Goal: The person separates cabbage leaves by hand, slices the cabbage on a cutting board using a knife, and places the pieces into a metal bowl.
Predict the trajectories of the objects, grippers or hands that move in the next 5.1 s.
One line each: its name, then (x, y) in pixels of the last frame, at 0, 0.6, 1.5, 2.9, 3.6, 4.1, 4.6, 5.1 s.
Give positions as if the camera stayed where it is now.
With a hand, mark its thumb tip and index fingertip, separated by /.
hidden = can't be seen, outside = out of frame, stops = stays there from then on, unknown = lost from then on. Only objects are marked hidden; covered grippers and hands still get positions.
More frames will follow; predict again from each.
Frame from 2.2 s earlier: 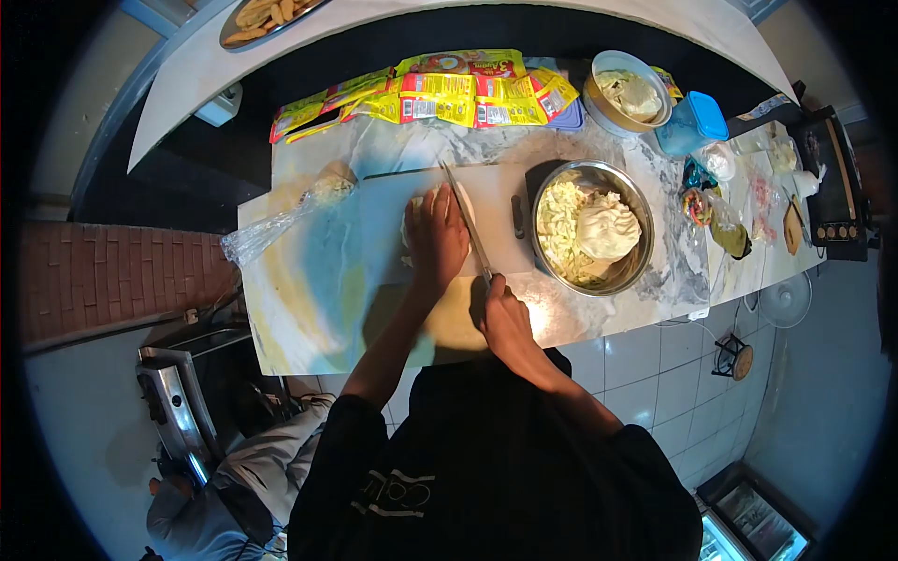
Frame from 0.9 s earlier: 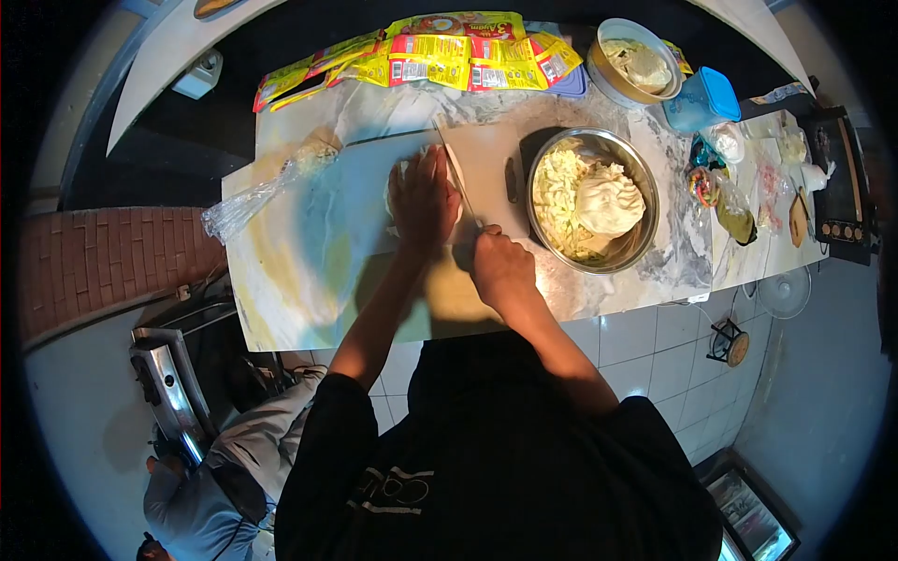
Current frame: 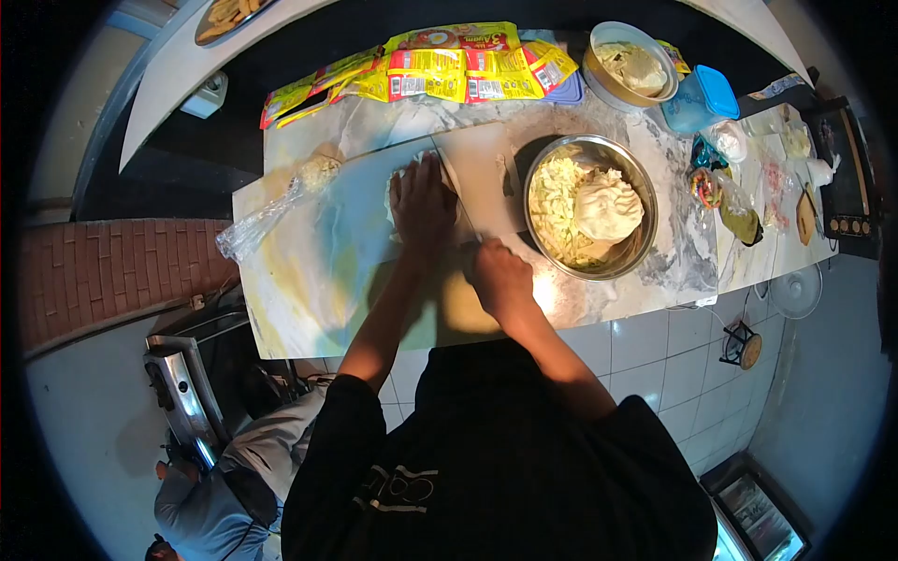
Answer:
long kitchen knife: (460, 201) (474, 229) (475, 218) (448, 193) (451, 208) (454, 211) (462, 225) (468, 234)
right hand: (486, 269)/(493, 254) (506, 303)/(512, 294) (494, 280)/(509, 279) (474, 250)/(480, 239) (479, 269)/(484, 255) (482, 274)/(489, 260) (498, 301)/(501, 288) (503, 310)/(508, 303)

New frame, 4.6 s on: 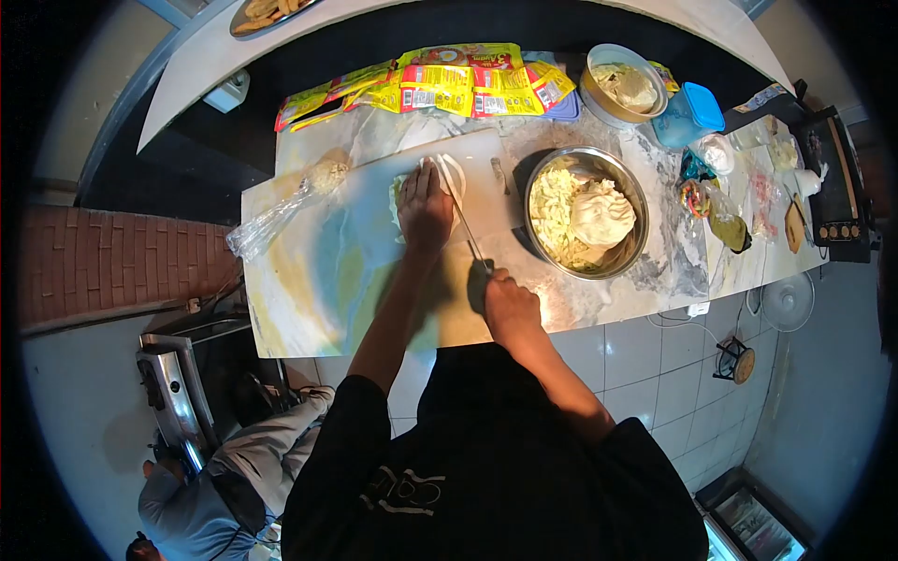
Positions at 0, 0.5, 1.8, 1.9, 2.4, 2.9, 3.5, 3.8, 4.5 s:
long kitchen knife: (466, 227) (471, 237) (444, 200) (445, 200) (443, 195) (446, 195) (452, 213) (454, 214) (449, 201)
right hand: (498, 301)/(502, 288) (503, 311)/(508, 304) (464, 281)/(473, 256) (463, 280)/(472, 255) (473, 267)/(478, 248) (474, 259)/(479, 244) (487, 289)/(494, 273) (475, 277)/(492, 284) (474, 263)/(480, 255)

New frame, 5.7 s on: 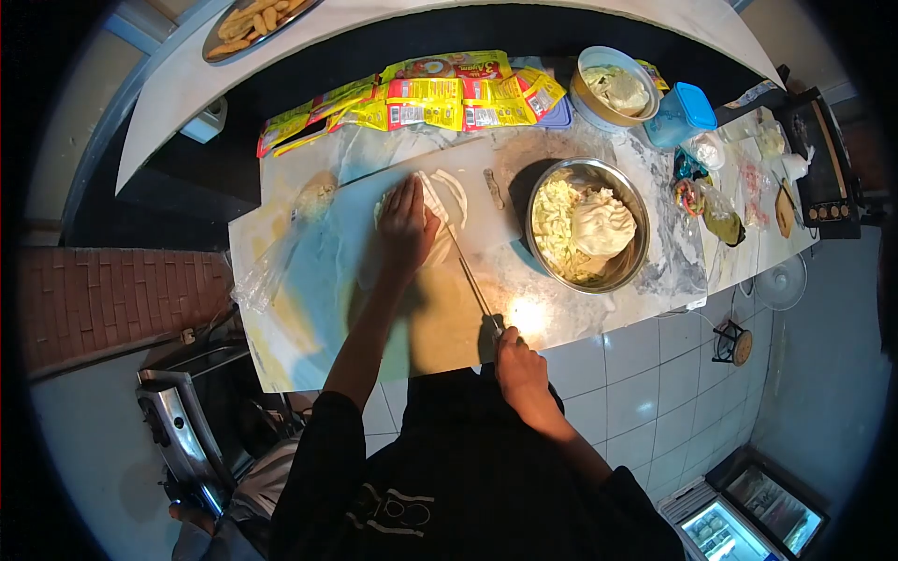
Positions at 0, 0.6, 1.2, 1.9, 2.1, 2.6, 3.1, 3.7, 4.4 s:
long kitchen knife: (471, 280) (453, 241) (447, 224) (452, 230) (439, 232) (429, 217) (425, 217) (427, 215) (433, 228)
right hand: (496, 343)/(511, 346) (478, 302)/(493, 303) (468, 283)/(479, 277) (472, 293)/(486, 285) (468, 301)/(481, 281) (456, 286)/(463, 264) (450, 285)/(457, 267) (455, 280)/(462, 265) (462, 293)/(470, 280)

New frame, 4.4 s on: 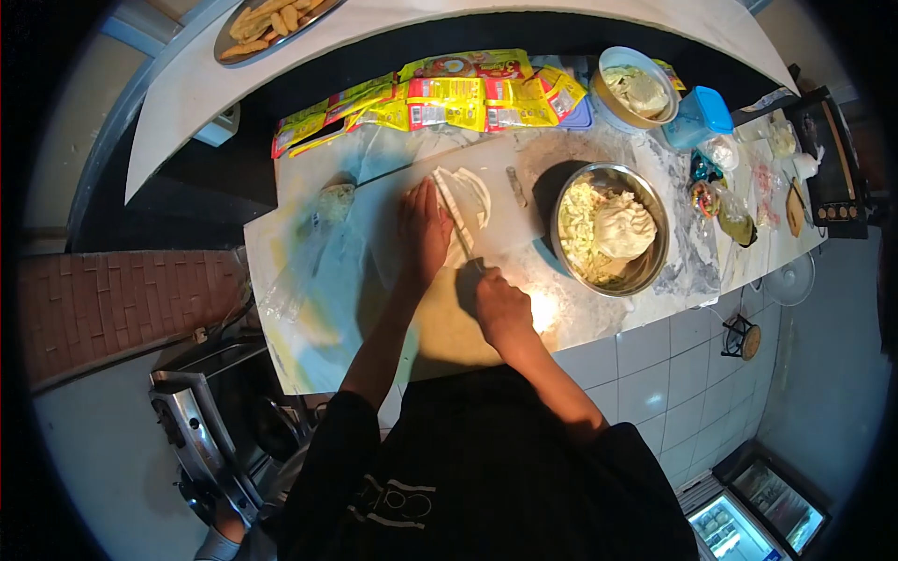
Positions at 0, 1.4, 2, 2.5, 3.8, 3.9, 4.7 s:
long kitchen knife: (459, 231) (467, 240) (467, 217) (465, 213) (444, 210) stops
right hand: (489, 296)/(496, 283) (495, 300)/(500, 297) (492, 276)/(503, 269) (489, 273)/(502, 266) (472, 264)/(481, 255) stops

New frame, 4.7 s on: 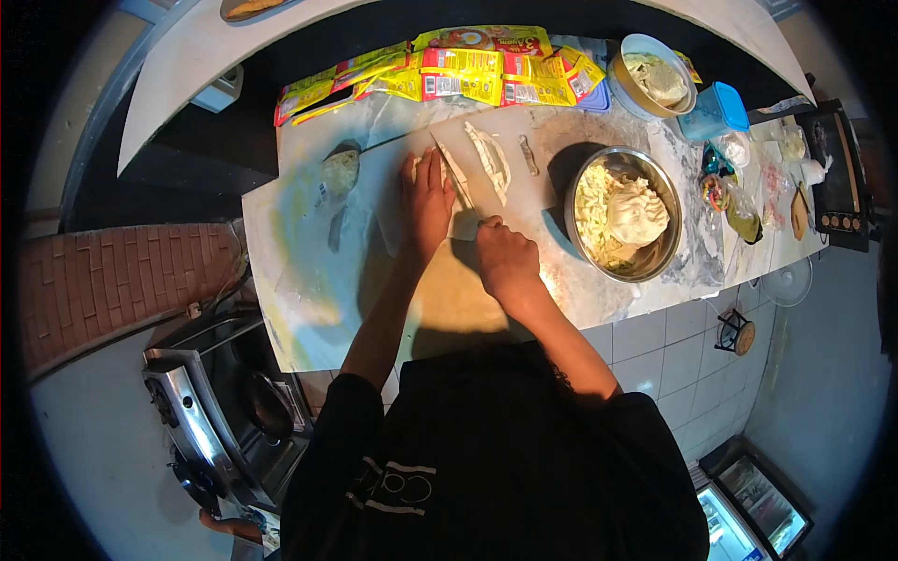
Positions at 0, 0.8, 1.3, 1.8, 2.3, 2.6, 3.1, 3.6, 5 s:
long kitchen knife: (457, 182) (467, 195) (469, 199) (475, 208) (480, 224) (477, 221) (476, 217) (468, 188) (475, 149)
right hand: (489, 245)/(495, 235) (499, 269)/(506, 253) (498, 270)/(506, 257) (504, 281)/(509, 267) (508, 299)/(512, 286) (500, 282)/(506, 280) (505, 281)/(509, 277) (494, 238)/(508, 238) (490, 204)/(501, 203)

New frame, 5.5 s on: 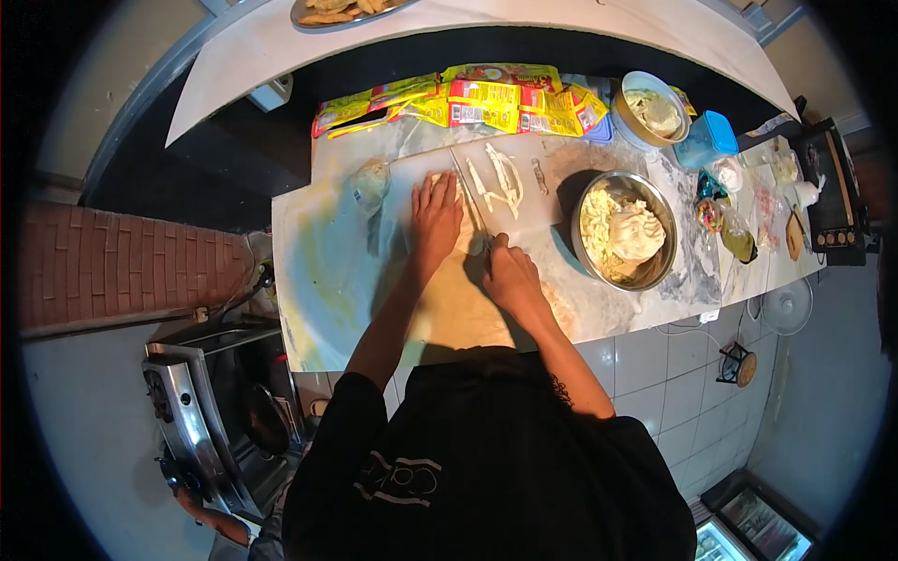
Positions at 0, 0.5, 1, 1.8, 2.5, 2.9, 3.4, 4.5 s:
long kitchen knife: (471, 201) (470, 204) (467, 200) (465, 201) (469, 212) (473, 220) stops
stack of pale cabbage leaves: (443, 215) (441, 213) (440, 211) (440, 211) (441, 210) (442, 211) (440, 202) (442, 193)
left hand: (460, 202)/(452, 175) (459, 204)/(453, 178) (457, 203)/(454, 178) (458, 205)/(453, 179) (459, 202)/(452, 176) (458, 202)/(452, 175) (456, 190)/(448, 164) (455, 181)/(450, 154)
right hand: (489, 272)/(502, 251) (484, 277)/(492, 258) (482, 273)/(491, 249) (482, 270)/(491, 251) (489, 279)/(495, 263) (489, 291)/(498, 271) (489, 286)/(501, 266) (492, 290)/(499, 276)

